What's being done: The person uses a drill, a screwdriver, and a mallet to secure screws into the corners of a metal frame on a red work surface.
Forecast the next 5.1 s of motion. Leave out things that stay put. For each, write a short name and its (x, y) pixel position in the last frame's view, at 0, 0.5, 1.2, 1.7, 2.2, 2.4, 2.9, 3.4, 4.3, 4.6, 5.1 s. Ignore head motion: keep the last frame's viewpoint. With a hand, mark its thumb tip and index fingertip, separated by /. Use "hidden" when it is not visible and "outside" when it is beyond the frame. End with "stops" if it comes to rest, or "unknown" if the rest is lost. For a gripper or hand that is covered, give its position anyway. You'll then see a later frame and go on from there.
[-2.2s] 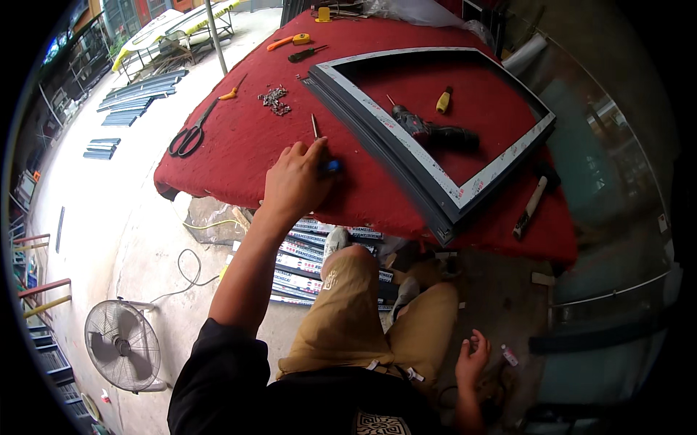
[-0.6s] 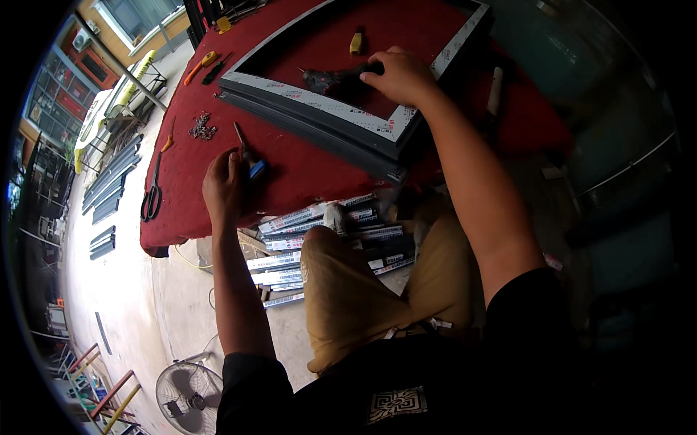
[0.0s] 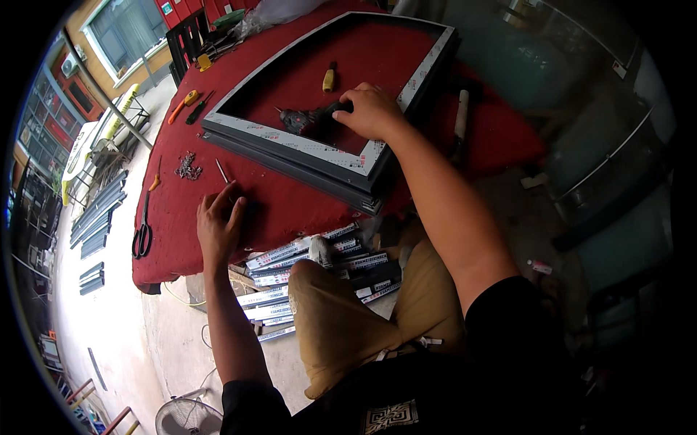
blue-handled screwdriver: (231, 188) (232, 193) (208, 188) (210, 189) (209, 190) (209, 190) (210, 190) (210, 187) (212, 189) (202, 208) (198, 214)
left hand: (243, 197)/(231, 182) (253, 204)/(234, 183) (231, 194)/(216, 185) (233, 196)/(223, 188) (233, 197)/(224, 188) (233, 197)/(224, 189) (234, 197)/(224, 189) (234, 199)/(224, 190) (233, 206)/(224, 196) (220, 228)/(212, 218) (219, 230)/(208, 220)
right hand: (338, 112)/(347, 98) (339, 113)/(347, 97) (360, 94)/(365, 81) (461, 120)/(481, 109) (453, 122)/(469, 105) (457, 122)/(470, 105) (459, 122)/(472, 105) (462, 122)/(476, 104) (456, 130)/(470, 111) (453, 128)/(471, 110) (456, 128)/(473, 104)

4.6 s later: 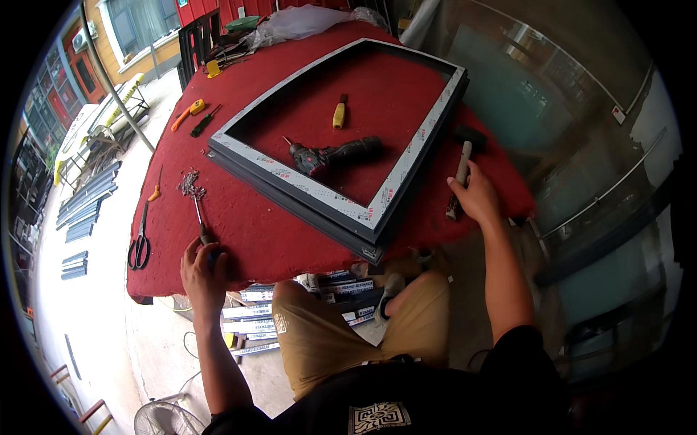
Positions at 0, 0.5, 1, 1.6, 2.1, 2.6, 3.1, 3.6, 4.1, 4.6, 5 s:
blue-handled screwdriver: (205, 234) (202, 239) (167, 242) (167, 247) stops
black rubber mallet: (464, 162) (465, 158) (439, 129) (201, 237) (190, 239) stops
rectangular metal frame: (343, 135) (343, 135) (343, 135) (343, 135) (343, 135) (343, 135) (356, 139) (374, 137) (375, 128) (377, 142) (383, 147)
left hand: (221, 255)/(213, 244) (220, 256)/(209, 246) (185, 255)/(174, 248) (226, 285)/(209, 269) (239, 289)/(223, 269) (331, 219)/(292, 200) (322, 208)/(274, 195) (314, 228)/(269, 196) (279, 220)/(256, 182) (296, 194)/(249, 181) (282, 164)/(240, 155)
right hand: (451, 176)/(469, 159) (453, 175)/(471, 152) (438, 177)/(446, 131) (224, 256)/(214, 225) (256, 207)/(257, 185) (390, 155)/(398, 156) (382, 174)/(394, 180) (396, 172)/(400, 147) (420, 167)/(430, 148) (461, 189)/(463, 164) (461, 219)/(466, 195)

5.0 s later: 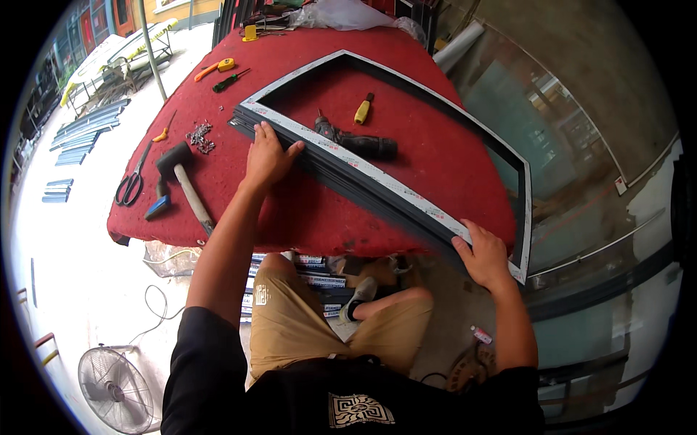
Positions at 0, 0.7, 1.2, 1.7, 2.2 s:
rectangular metal frame: (397, 154) (404, 174) (392, 175) (389, 188) (391, 183)
left hand: (300, 142)/(261, 121) (320, 135)/(288, 116) (317, 200)/(297, 155) (322, 186)/(301, 150) (316, 189)/(315, 166)
right hand: (455, 239)/(465, 218) (384, 257)/(393, 218) (295, 183)/(313, 175) (469, 214)/(480, 204) (454, 207)/(452, 219)

